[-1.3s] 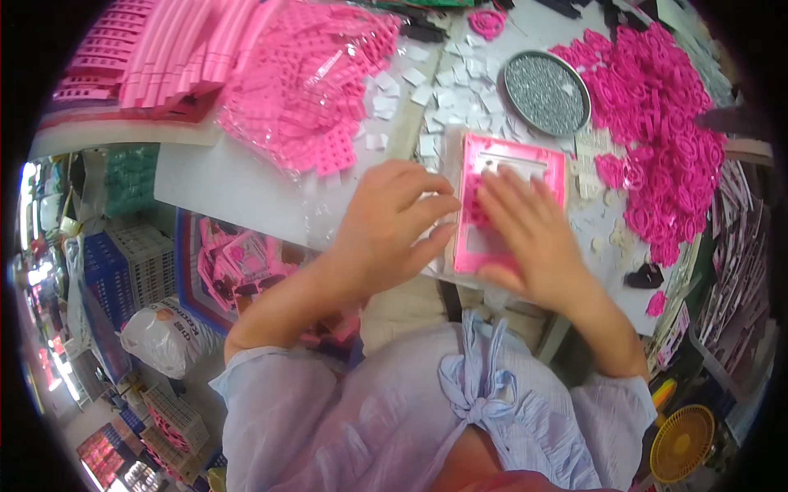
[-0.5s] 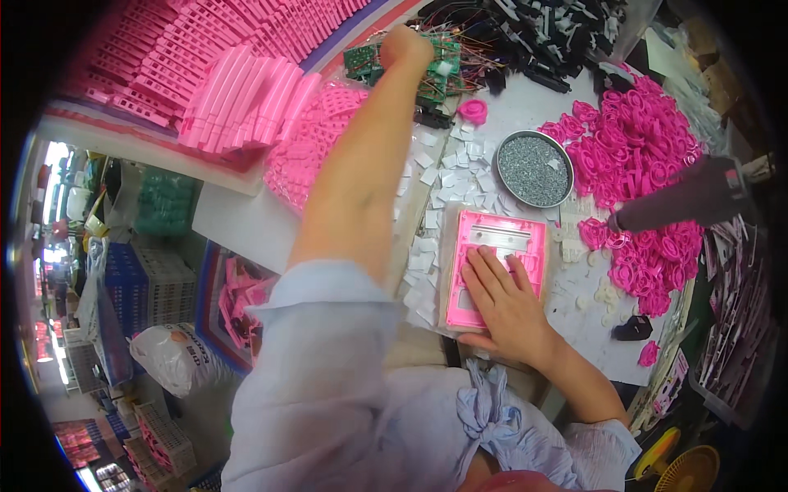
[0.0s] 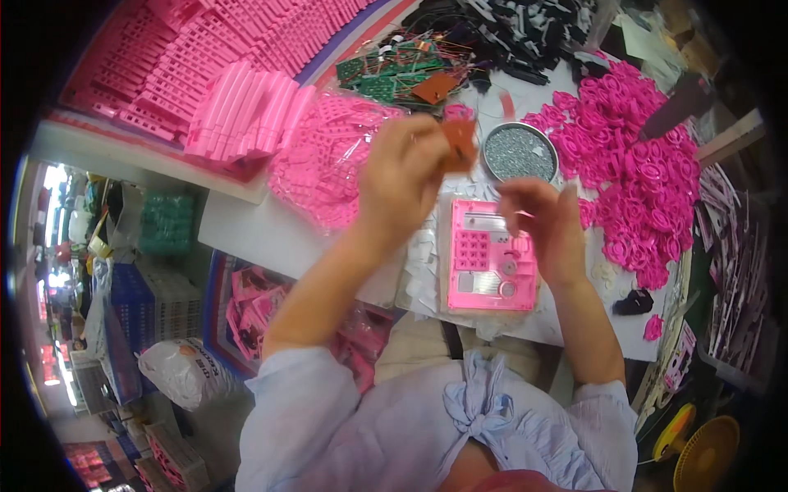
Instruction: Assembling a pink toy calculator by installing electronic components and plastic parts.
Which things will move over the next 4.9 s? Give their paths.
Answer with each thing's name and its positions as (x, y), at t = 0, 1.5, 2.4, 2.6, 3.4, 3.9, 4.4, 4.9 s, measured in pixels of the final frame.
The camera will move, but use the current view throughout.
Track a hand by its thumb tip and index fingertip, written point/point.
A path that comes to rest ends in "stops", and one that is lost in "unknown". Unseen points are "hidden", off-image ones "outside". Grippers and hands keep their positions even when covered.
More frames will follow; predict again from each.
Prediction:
brown circuit board with wires: (457, 144) (424, 233) (476, 288) (470, 281) (509, 343) (481, 254) (474, 249) (474, 248)
left hand: (440, 154)/(442, 142) (411, 233)/(430, 219) (470, 300)/(486, 281) (466, 294)/(481, 273) (493, 354)/(500, 339) (455, 347)/(464, 303) (467, 312)/(467, 273) (467, 317)/(469, 273)
right hand: (540, 189)/(499, 193) (502, 253)/(493, 232) (510, 325)/(505, 255) (514, 300)/(514, 278) (518, 343)/(508, 308) (488, 241)/(475, 227) (488, 230)/(485, 198) (482, 285)/(480, 247)

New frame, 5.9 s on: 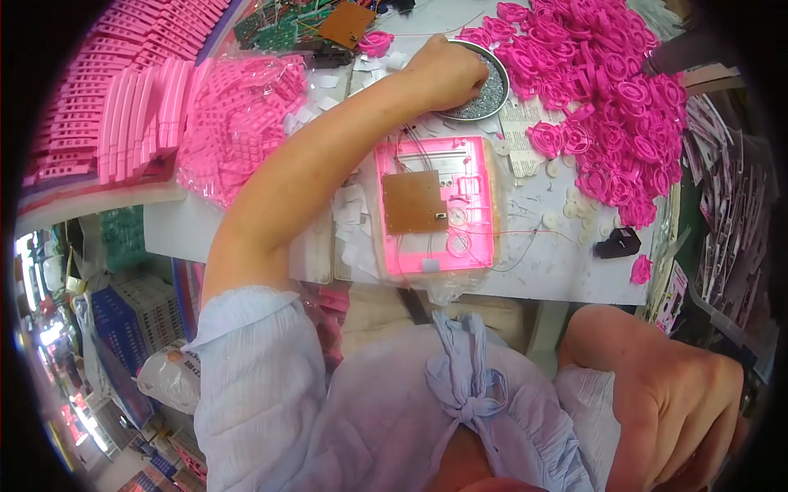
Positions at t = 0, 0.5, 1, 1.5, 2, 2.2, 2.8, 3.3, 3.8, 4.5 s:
gray electric screwdriver: (692, 50) (692, 50) (592, 167) (566, 247) (517, 152) (506, 144) (572, 184) (511, 211) (553, 204) (535, 180)
left hand: (473, 93)/(465, 87) (452, 83)/(440, 79) (441, 238)/(435, 236) (438, 239)/(432, 234) (424, 235)/(414, 231) (420, 235)/(417, 229) (440, 159)/(442, 149) (460, 76)/(458, 79) (401, 226)/(401, 220) (407, 237)/(388, 232)

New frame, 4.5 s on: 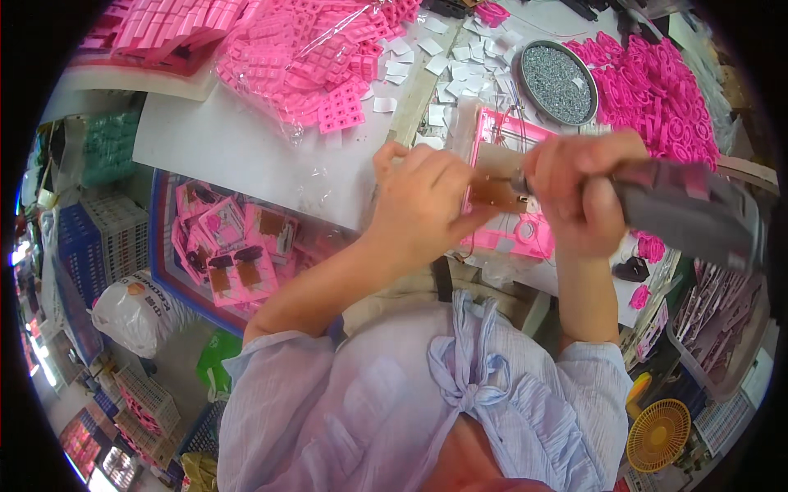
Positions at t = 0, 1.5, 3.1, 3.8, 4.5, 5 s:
gray electric screwdriver: (659, 208) (736, 164) stops
left hand: (483, 209)/(471, 198) (478, 212)/(478, 209) (481, 224)/(481, 222) (486, 212)/(486, 207) (478, 211)/(488, 198) (417, 213)/(423, 192)
right hand: (585, 188)/(586, 155) (499, 218)/(502, 208) (507, 227)/(513, 217) (495, 240)/(501, 229) (496, 245)/(491, 222) (495, 249)/(483, 221)

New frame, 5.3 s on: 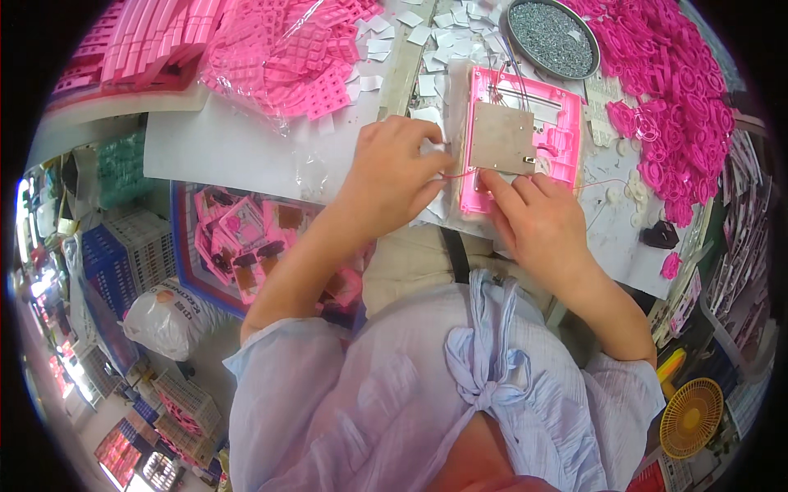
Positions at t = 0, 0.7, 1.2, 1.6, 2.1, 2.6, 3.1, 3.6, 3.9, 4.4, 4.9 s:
left hand: (436, 176)/(439, 163) (511, 199)/(531, 183) (524, 180)/(540, 171) (544, 166)/(562, 143) (500, 225)/(515, 213) (503, 232)/(540, 220) (508, 234)/(546, 219) (494, 67)/(473, 56) (488, 64)/(483, 58) (525, 105)/(536, 91) (508, 87)/(508, 78)
right hand: (496, 210)/(486, 178) (537, 219)/(542, 191) (527, 238)/(530, 224) (528, 243)/(522, 223) (557, 234)/(555, 222) (558, 227)/(561, 215) (548, 130)/(551, 119) (520, 120)/(522, 113) (503, 145)/(502, 135) (548, 109)/(554, 88) (543, 125)/(543, 109)

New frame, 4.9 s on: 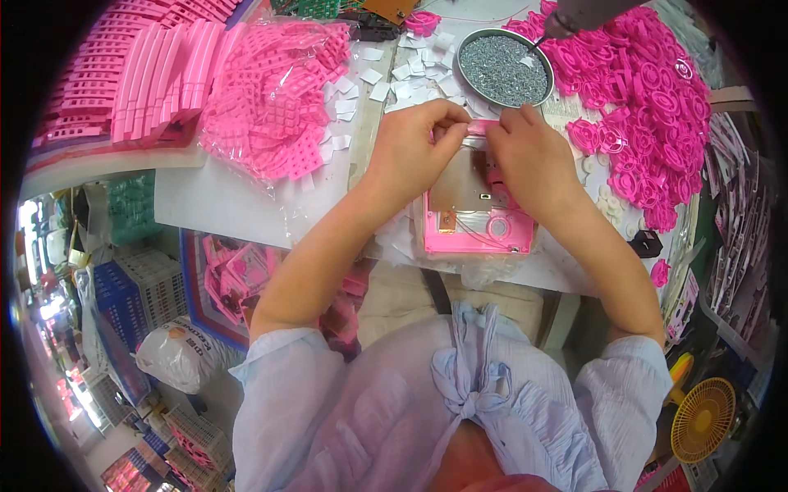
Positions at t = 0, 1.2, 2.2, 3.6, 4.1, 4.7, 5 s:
black plastic mechanism: hidden hidden hidden hidden hidden (542, 28) (464, 185)
left hand: (461, 129)/(461, 120) (480, 149)/(474, 141) (483, 145)/(479, 137) (467, 162)/(462, 151) (455, 180)/(464, 166) (443, 173)/(445, 161) (441, 163)/(439, 154)
right hand: (501, 159)/(499, 144) (510, 173)/(512, 162) (516, 174)/(501, 163) (485, 164)/(487, 152) (512, 23)/(508, 4) (565, 37)/(560, 23) (487, 200)/(472, 167)

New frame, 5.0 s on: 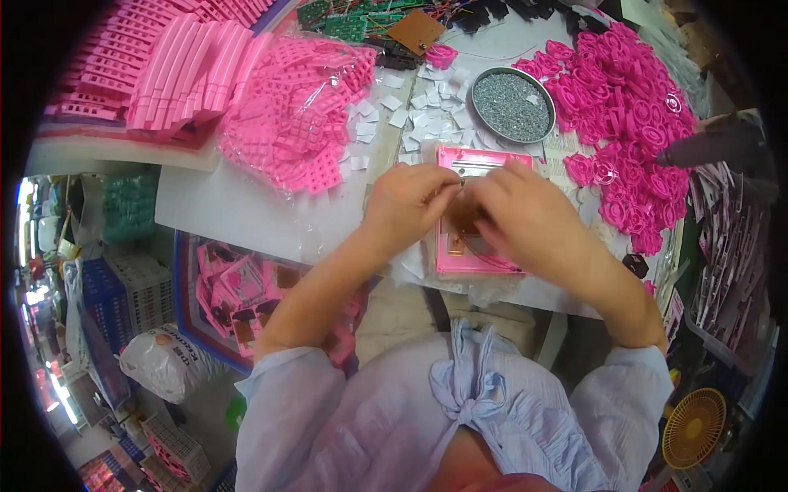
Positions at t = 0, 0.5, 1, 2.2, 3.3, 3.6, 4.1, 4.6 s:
gray electric screwdriver: (714, 146) (714, 146) (714, 146) (714, 146) (714, 146) (714, 146) (714, 146) (611, 47)
left hand: (452, 191)/(452, 182) (451, 189)/(450, 181) (461, 201)/(469, 193) (458, 192)/(461, 184) (467, 195)/(461, 192) (469, 193)/(465, 191) (479, 159)/(473, 152) (503, 121)/(500, 116)
right hand: (494, 225)/(483, 195) (501, 242)/(497, 198) (503, 234)/(491, 198) (497, 229)/(485, 187) (499, 225)/(490, 203) (502, 226)/(495, 204) (535, 198)/(532, 149) (630, 17)/(633, 0)

